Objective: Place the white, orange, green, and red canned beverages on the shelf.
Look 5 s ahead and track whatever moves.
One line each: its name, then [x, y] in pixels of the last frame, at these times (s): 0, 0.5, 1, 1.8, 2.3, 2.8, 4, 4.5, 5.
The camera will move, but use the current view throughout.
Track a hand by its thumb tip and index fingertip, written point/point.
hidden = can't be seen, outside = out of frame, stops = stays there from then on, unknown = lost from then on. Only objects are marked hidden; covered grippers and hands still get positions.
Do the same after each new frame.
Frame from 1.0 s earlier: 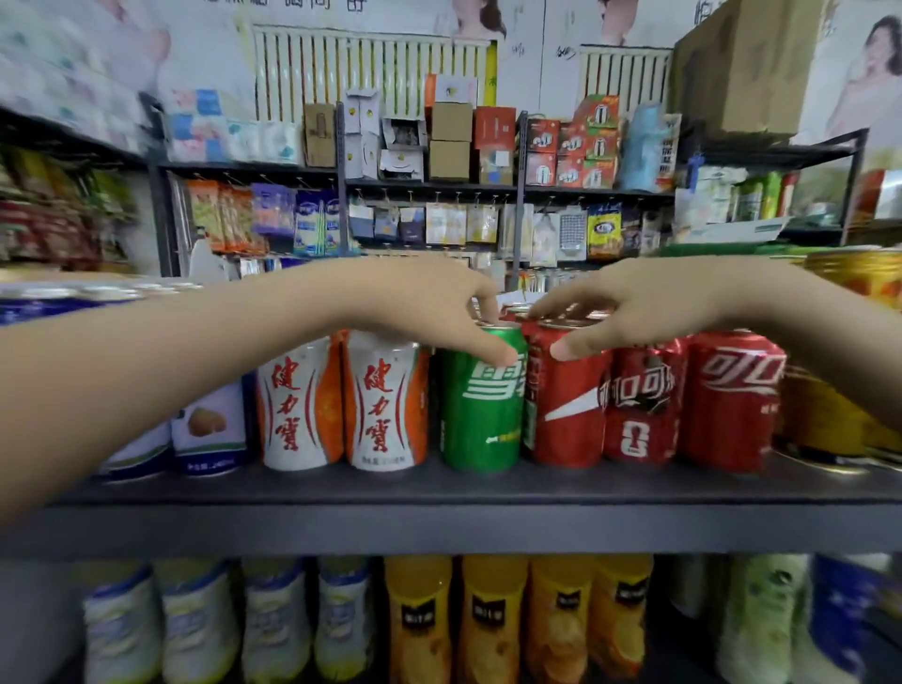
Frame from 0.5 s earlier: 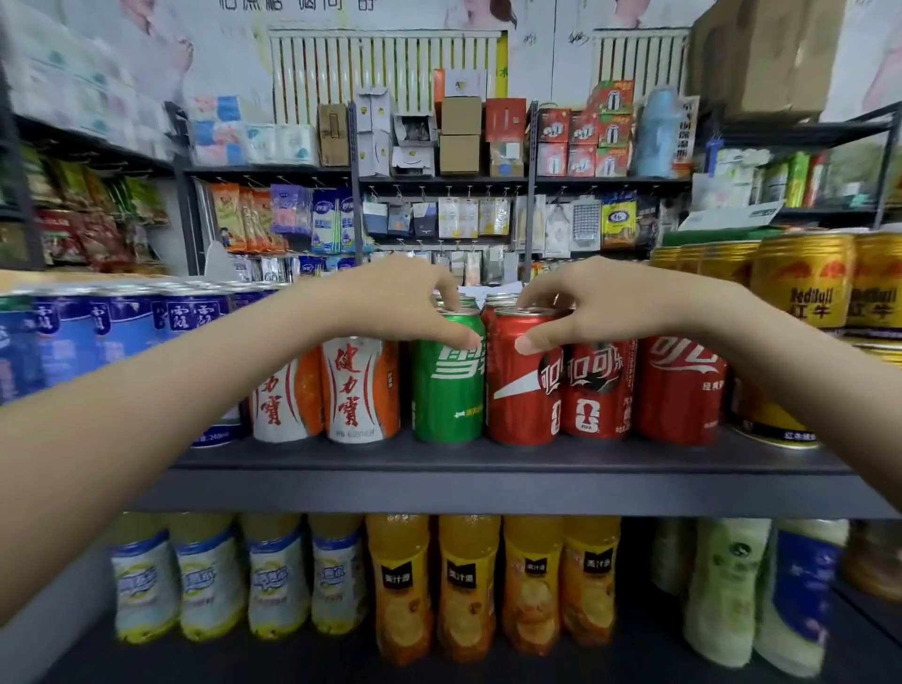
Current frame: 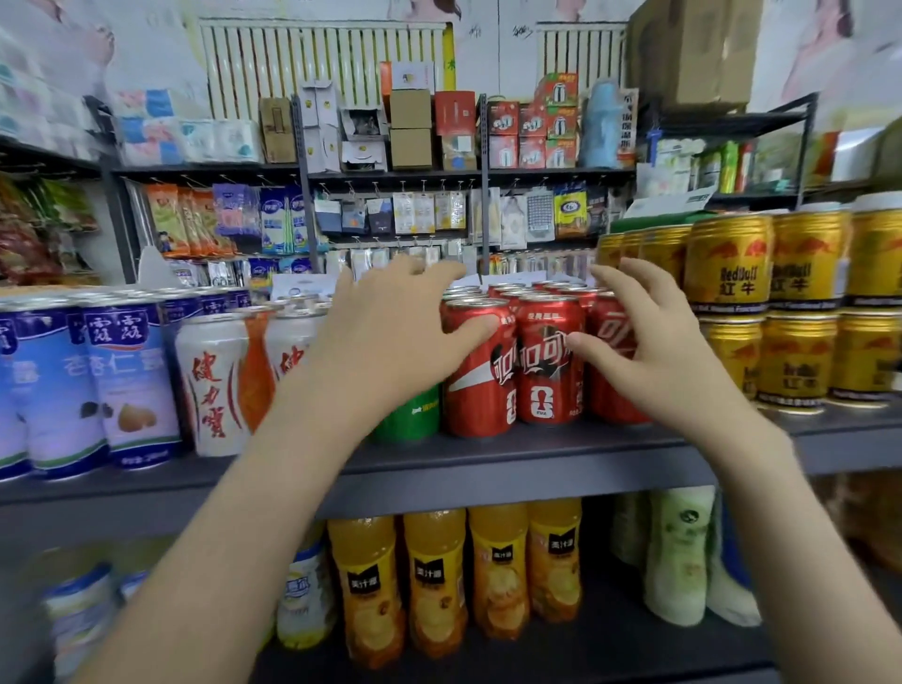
left hand: [499, 309]/[467, 255] [512, 339]/[460, 300] [513, 339]/[459, 303] [512, 344]/[459, 307] [508, 348]/[456, 314] [425, 245]/[443, 245] [492, 295]/[471, 291] [447, 261]/[443, 269] [428, 299]/[412, 293]
right hand: [567, 334]/[588, 263] [588, 369]/[635, 321] [528, 350]/[537, 275] [527, 341]/[546, 286] [549, 349]/[576, 297] [582, 244]/[558, 229] [564, 300]/[558, 292] [536, 266]/[537, 270] [501, 301]/[509, 293]

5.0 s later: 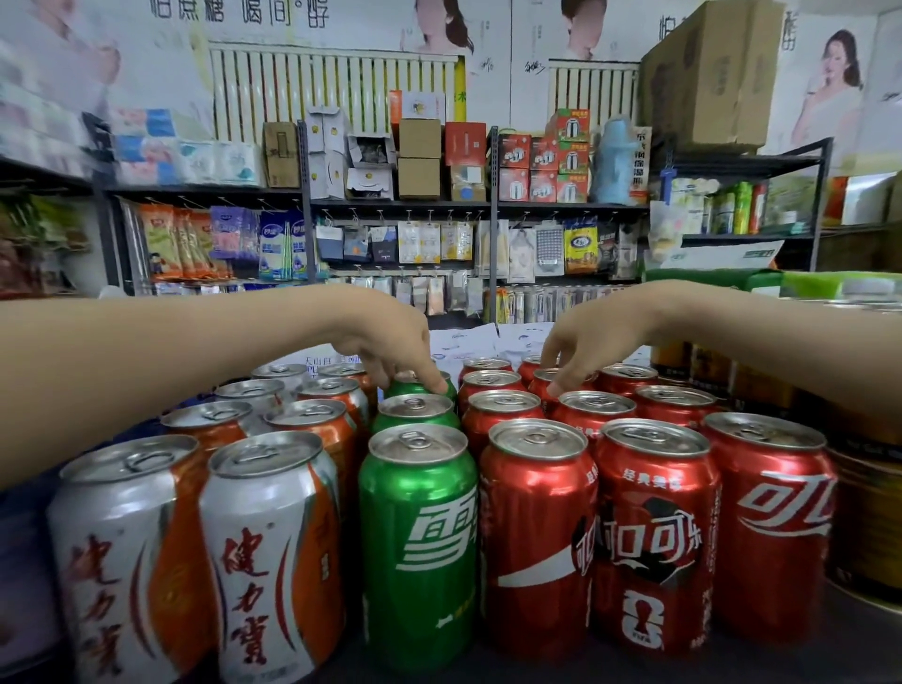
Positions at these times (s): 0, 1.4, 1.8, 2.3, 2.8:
left hand: [447, 388]/[423, 372] [427, 372]/[431, 363] [502, 368]/[488, 363] [562, 360]/[536, 358] [581, 382]/[549, 368]
right hand: [544, 395]/[549, 377] [476, 366]/[459, 357] [530, 376]/[541, 366] [564, 356]/[583, 341] [609, 372]/[623, 362]

